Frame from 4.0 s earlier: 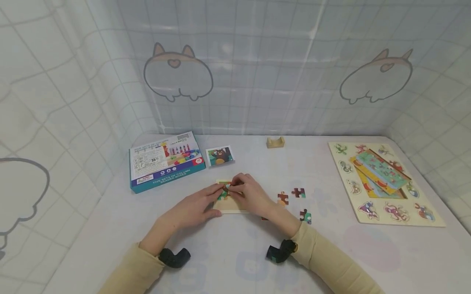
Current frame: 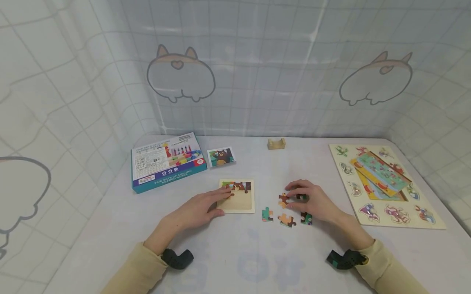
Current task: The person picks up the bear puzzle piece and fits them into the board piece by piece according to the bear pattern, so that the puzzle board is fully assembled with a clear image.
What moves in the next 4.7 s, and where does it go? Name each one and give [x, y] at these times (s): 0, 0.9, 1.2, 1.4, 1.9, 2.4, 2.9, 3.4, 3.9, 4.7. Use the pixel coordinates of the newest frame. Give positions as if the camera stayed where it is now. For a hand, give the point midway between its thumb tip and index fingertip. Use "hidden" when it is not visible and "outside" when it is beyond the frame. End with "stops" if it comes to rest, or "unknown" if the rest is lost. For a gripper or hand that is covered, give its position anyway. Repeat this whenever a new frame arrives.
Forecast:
brown and orange center puzzle piece: [284, 200] [284, 200] [284, 200] [282, 199] [263, 193] [243, 194] [236, 192] stops
right hand: [282, 205] [282, 204] [281, 204] [280, 201] [261, 197] [240, 194] [232, 195] stops

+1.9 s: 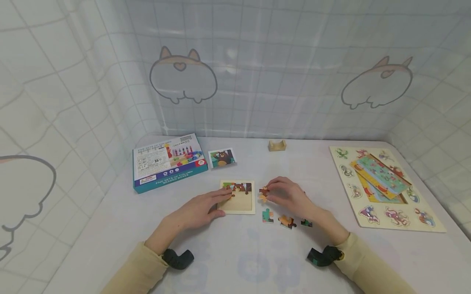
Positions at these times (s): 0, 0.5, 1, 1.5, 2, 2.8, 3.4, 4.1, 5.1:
brown and orange center puzzle piece: [263, 194] [244, 195] [236, 193] stops
right hand: [262, 198] [240, 195] [233, 196] [232, 197] [232, 198] [234, 195] [237, 193] [237, 192] [244, 193]

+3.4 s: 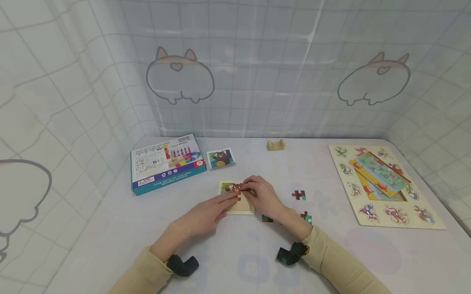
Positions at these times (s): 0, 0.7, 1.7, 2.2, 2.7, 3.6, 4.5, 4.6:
dark brown and teal puzzle piece: [299, 195] [299, 195] [299, 195] [299, 195] [299, 195] [299, 194] [289, 190] [284, 190]
right hand: [236, 193] [236, 193] [243, 194] [283, 192] [295, 196] [296, 196] [286, 193] [281, 192]

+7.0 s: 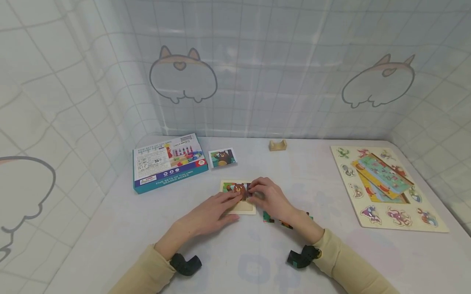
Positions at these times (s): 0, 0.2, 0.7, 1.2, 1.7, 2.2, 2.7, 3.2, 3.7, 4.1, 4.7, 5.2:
teal corner puzzle piece: [269, 217] [269, 217] [269, 217] [269, 217] [269, 217] [269, 217] [269, 216] [268, 214] [267, 214] [267, 213] [241, 202] [233, 201]
left hand: [233, 209] [233, 209] [235, 209] [237, 209] [236, 208] [237, 208] [238, 207] [238, 207] [232, 208] [223, 205] stops
right hand: [242, 198] [242, 199] [242, 198] [242, 198] [243, 198] [260, 205] [266, 221] [266, 220] [266, 220] [266, 217] [238, 207] [229, 206]

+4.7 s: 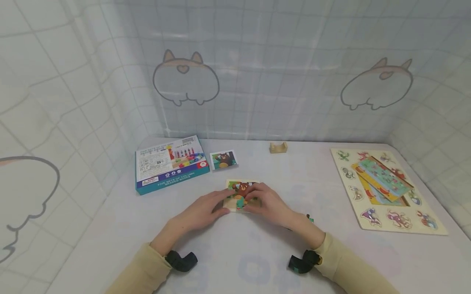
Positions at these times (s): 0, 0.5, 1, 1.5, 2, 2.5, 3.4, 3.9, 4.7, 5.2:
right hand: [239, 208] [230, 207] [229, 206] [233, 200] [234, 200] [234, 199] [235, 199] [260, 203] [283, 215] [286, 226]

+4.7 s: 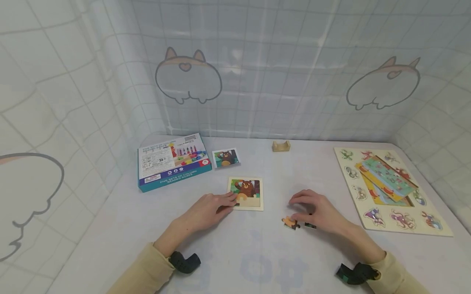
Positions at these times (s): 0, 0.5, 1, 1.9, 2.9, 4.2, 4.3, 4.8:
orange and brown edge puzzle piece: [291, 223] [289, 220] [288, 219] [272, 208] [246, 199] stops
right hand: [285, 214] [287, 225] [287, 225] [270, 213] [243, 203] stops

